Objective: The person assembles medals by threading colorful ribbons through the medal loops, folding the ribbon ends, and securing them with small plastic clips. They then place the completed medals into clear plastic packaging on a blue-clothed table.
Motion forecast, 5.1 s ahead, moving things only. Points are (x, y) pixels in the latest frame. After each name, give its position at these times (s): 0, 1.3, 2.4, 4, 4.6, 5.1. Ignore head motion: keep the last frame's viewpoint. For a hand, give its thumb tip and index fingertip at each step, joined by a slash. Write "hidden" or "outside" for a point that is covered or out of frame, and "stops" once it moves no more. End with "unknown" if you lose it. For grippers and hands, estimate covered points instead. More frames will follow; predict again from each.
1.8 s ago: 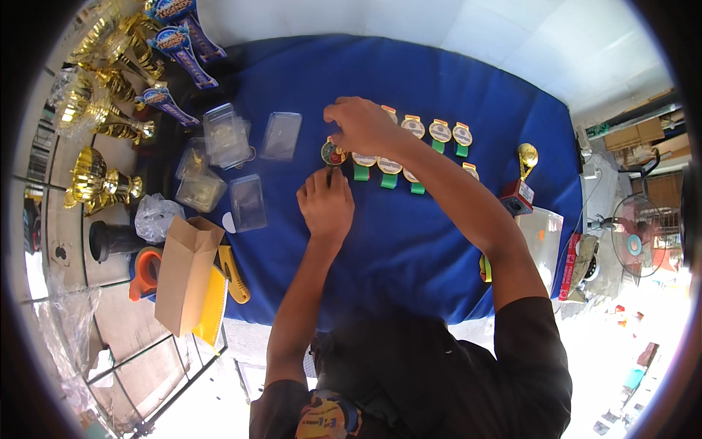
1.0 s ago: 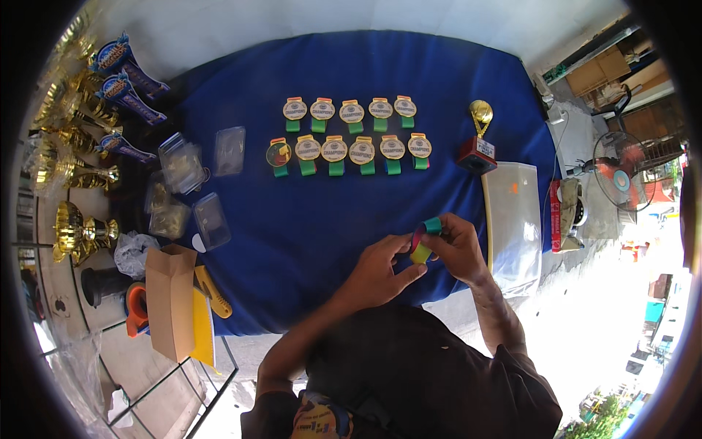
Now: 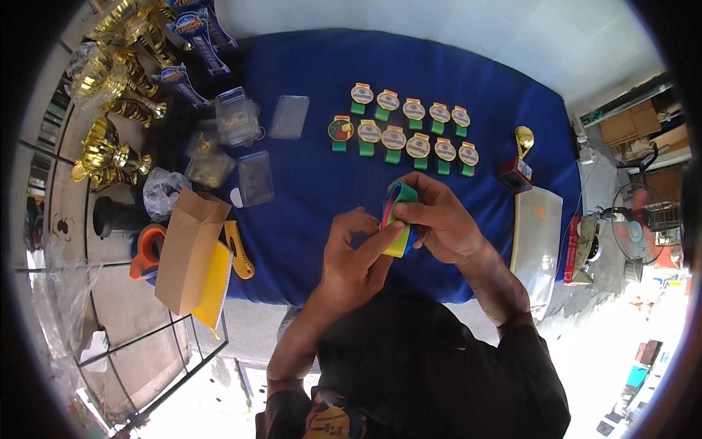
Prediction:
dark round medal with multicolored ribbon: (398, 223) (343, 201) (343, 239) (412, 242) (489, 248) (516, 259)
clear plastic medal case: (256, 179) (284, 176) (345, 235) (430, 236) (503, 245) (530, 257)
strip of clear tape: hidden hidden hidden (588, 204) (579, 275) (576, 287)
left hand: (388, 246)/(395, 226) (288, 180)/(278, 170) (313, 219)/(341, 196) (421, 255)/(413, 233) (489, 259)/(479, 235) (515, 269)/(508, 252)
right hand: (397, 202)/(391, 187) (350, 212)/(344, 182) (358, 208)/(350, 196) (556, 231)/(561, 217) (586, 275)/(582, 274) (577, 296)/(573, 293)

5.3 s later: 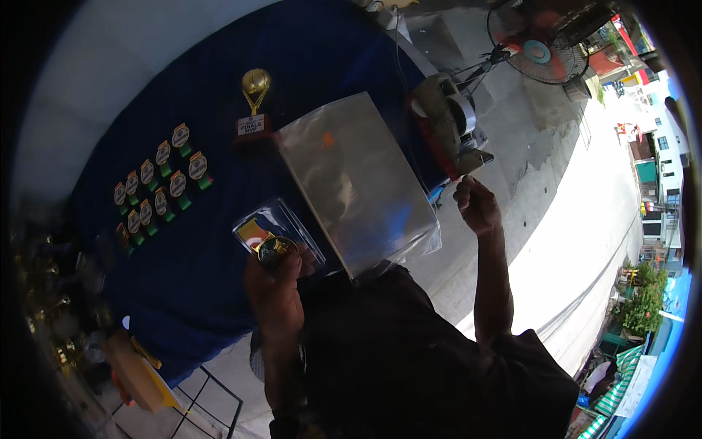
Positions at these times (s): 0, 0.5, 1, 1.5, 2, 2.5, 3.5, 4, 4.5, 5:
dark round medal with multicolored ribbon: (272, 249) (292, 249) (282, 266) (314, 254) (310, 276) (329, 281) (366, 323) (344, 405) outside outside
clear plastic medal case: (279, 240) (296, 240) (289, 254) (321, 249) (318, 274) (336, 279) (367, 314) (342, 403) outside outside
strip of clear tape: (463, 181) (339, 233) (323, 242) hidden hidden hidden hidden hidden hidden hidden
strip of clear tape: hidden hidden hidden hidden (479, 153) (479, 170) (355, 293) hidden hidden hidden
left hand: (291, 256)/(279, 237) (317, 254)/(302, 236) (314, 264)/(292, 248) (319, 261)/(311, 235) (293, 279)/(284, 255) (299, 278)/(292, 255) (340, 301)/(325, 280) (345, 399)/(303, 406) outside outside
right hand: (474, 179)/(469, 181) (353, 234)/(356, 229) (335, 244)/(328, 239) (328, 244)/(324, 231) (489, 151)/(483, 149) (501, 174)/(490, 171) (366, 301)/(362, 290) (335, 394)/(315, 391) outside outside

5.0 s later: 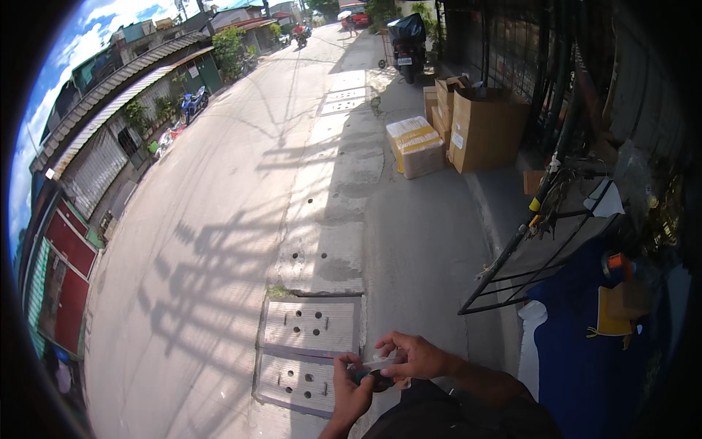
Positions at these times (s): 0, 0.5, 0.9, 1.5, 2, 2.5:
dark round medal with multicolored ribbon: (373, 376) (357, 221) (437, 156) (531, 113) (580, 88) (616, 114)
clear plastic medal case: (375, 372) (357, 220) (435, 155) (530, 112) (580, 87) (615, 113)
left hand: (370, 375)/(356, 358) (363, 219)/(347, 205) (420, 142)/(414, 131) (501, 111)/(500, 106) (552, 102)/(553, 101) (589, 131)/(589, 134)
right hand: (384, 372)/(378, 355) (373, 219)/(365, 219) (440, 158)/(434, 151) (535, 114)/(540, 115) (578, 87)/(580, 88) (616, 115)/(623, 118)

